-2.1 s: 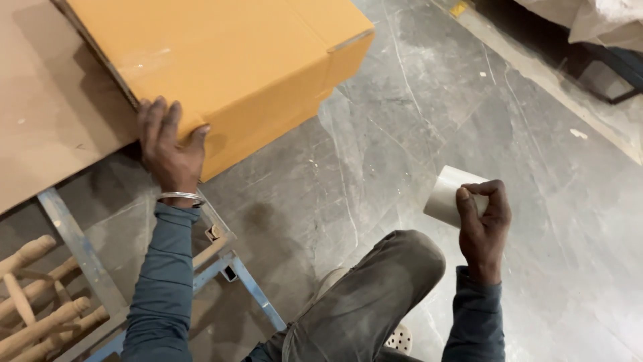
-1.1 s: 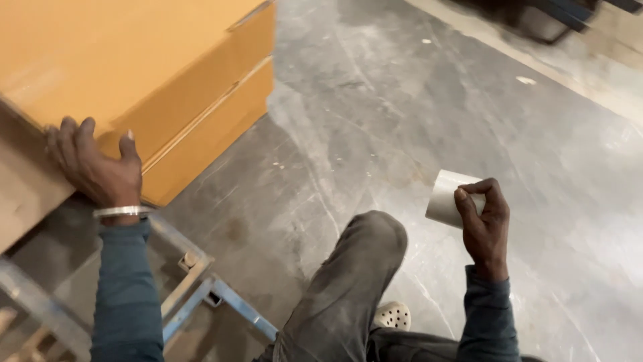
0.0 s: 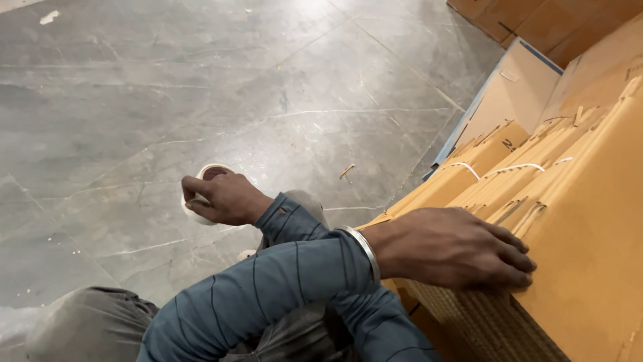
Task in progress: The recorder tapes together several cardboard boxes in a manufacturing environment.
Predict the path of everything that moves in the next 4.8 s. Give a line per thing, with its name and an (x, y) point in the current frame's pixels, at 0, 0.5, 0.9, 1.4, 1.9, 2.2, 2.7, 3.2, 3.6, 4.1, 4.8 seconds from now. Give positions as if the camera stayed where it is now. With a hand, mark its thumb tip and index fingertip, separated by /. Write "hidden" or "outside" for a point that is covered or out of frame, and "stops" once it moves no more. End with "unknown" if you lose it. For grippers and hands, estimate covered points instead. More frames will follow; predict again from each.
roll of clear packing tape: (209, 193) (200, 197) (198, 211) (206, 213) (210, 230) (251, 198) (294, 164) (322, 162) (339, 161) hidden hidden
narrow folding cardboard box: (593, 251) (588, 247) (549, 222) (443, 166) (415, 119) (311, 91) (63, 142) (51, 250) (39, 227) (20, 311) outside
left hand: (505, 294)/(528, 280) (580, 289)/(566, 226) (513, 204)/(533, 175) (391, 302)/(463, 250) (459, 183)/(444, 168) (334, 46)/outside (39, 160)/outside outside (33, 218)/outside (119, 249)/(67, 222) (121, 291)/(71, 271)
right hand: (191, 203)/(193, 197) (183, 209)/(185, 203) (184, 224)/(184, 215) (192, 224)/(194, 215) (196, 236)/(198, 227) (202, 234)/(200, 223) (284, 164)/(285, 156) (286, 170)/(280, 163) (335, 164)/(330, 161) (141, 201)/(109, 156) (111, 190)/(94, 179)

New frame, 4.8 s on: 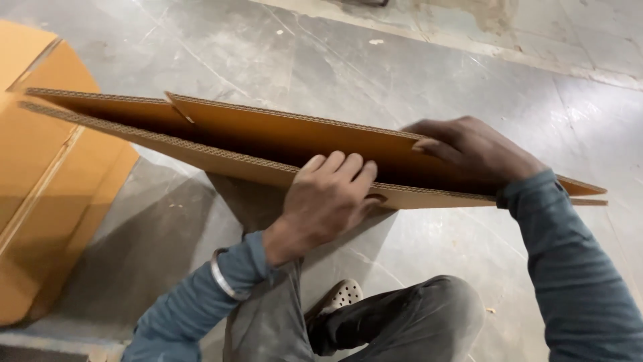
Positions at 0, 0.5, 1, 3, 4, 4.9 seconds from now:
narrow folding cardboard box: (306, 166) (313, 165) (324, 150) (350, 154) (361, 154) (352, 157)
left hand: (379, 196)/(374, 164) (411, 172)/(399, 178) (435, 210)/(427, 217) (247, 107)/(227, 106) (276, 114)/(249, 122) (305, 127)/(257, 111)
right hand: (420, 143)/(405, 131) (426, 129)/(424, 129) (412, 74)/(412, 73) unknown

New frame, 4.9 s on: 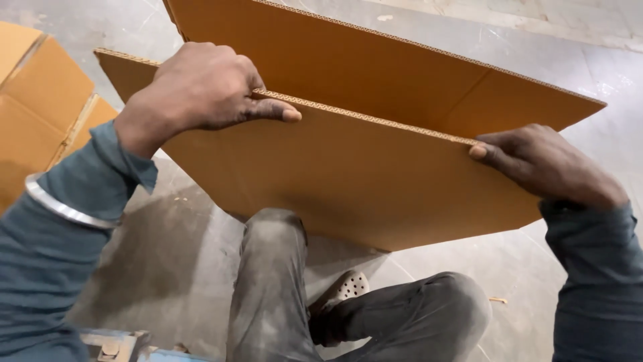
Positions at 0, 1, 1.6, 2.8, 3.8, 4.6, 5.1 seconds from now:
narrow folding cardboard box: (342, 151) (340, 180) (356, 191) (351, 177) (335, 159) (298, 144) (312, 161)
left hand: (287, 122)/(235, 105) (324, 147)/(286, 128) (361, 162)/(329, 152) (267, 175)/(251, 119) (219, 118)/(218, 106) (398, 187)/(383, 131) (413, 194)/(392, 142)
right hand: (469, 148)/(479, 153) (431, 132)/(437, 115) (425, 115)/(448, 108) (358, 181)/(373, 157) (389, 127)/(390, 99) (438, 126)/(451, 118) (580, 141)/(549, 121)

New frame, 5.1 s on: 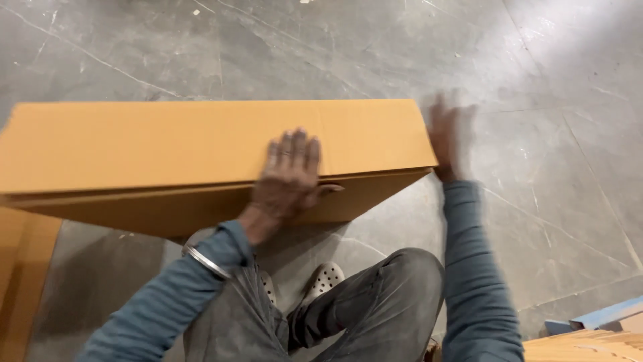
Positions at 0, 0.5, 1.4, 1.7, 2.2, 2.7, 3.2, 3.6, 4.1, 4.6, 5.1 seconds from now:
roll of clear packing tape: hidden hidden (401, 256) (411, 262) (496, 80) (412, 107) (402, 83) (386, 81) (391, 163) (394, 169) (398, 173)
narrow folding cardboard box: (226, 176) (247, 173) (264, 172) (270, 171) (245, 181) (238, 173) stops
left hand: (338, 189)/(307, 140) (380, 178)/(337, 145) unknown
right hand: (487, 106)/(461, 89) (394, 145)/(402, 110) (399, 246)/(408, 237) (427, 202)/(439, 193) (474, 105)/(485, 92) (404, 119)/(405, 111) (404, 75)/(399, 74) (378, 99)/(382, 90) (386, 195)/(391, 174) (404, 190)/(403, 168) (407, 192)/(407, 171)

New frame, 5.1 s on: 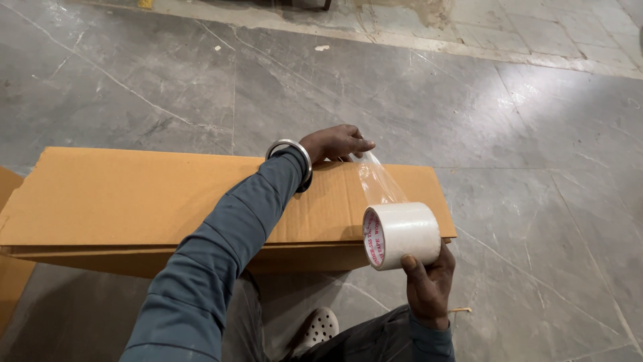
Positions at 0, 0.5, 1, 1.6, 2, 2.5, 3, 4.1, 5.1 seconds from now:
left hand: (373, 143)/(361, 146) (374, 144)/(357, 151) (371, 151)/(353, 155) (370, 160)/(354, 165) (368, 161)/(355, 164) (368, 150)/(349, 148) (383, 159)/(366, 167) (396, 140)/(378, 164) (354, 214)/(355, 195)
right hand: (409, 257)/(409, 233) (408, 253)/(407, 230) (407, 254)/(405, 232) (407, 256)/(404, 234) (407, 256)/(404, 237) (407, 259)/(400, 242) (399, 259)/(391, 242) (401, 254)/(395, 239) (403, 252)/(425, 216)

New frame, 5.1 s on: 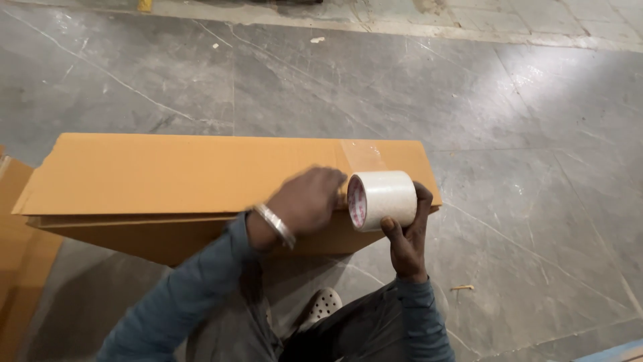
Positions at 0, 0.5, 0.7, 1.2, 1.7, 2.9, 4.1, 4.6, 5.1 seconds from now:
roll of clear packing tape: (382, 200) (374, 232) (369, 248) (356, 267) (352, 234) (351, 240) (351, 241) (344, 220) (341, 211)
narrow folding cardboard box: (236, 199) (238, 201) (236, 202) (236, 196) (235, 185) (227, 178) (227, 178) (234, 180) (237, 180)
left hand: (339, 187)/(340, 170) (327, 212)/(334, 182) (337, 215)/(333, 181) (336, 212)/(335, 178) (392, 175)/(373, 132) (366, 223)/(363, 216) (384, 202)/(383, 199) (379, 140)/(354, 121) (377, 136)/(350, 121)
right hand: (384, 218)/(406, 185) (386, 220)/(385, 208) (377, 235)/(374, 234) (361, 250)/(359, 252) (351, 217)/(349, 220) (359, 226)/(365, 209) (372, 232)/(370, 225) (354, 220)/(357, 221) (340, 210)/(347, 212)

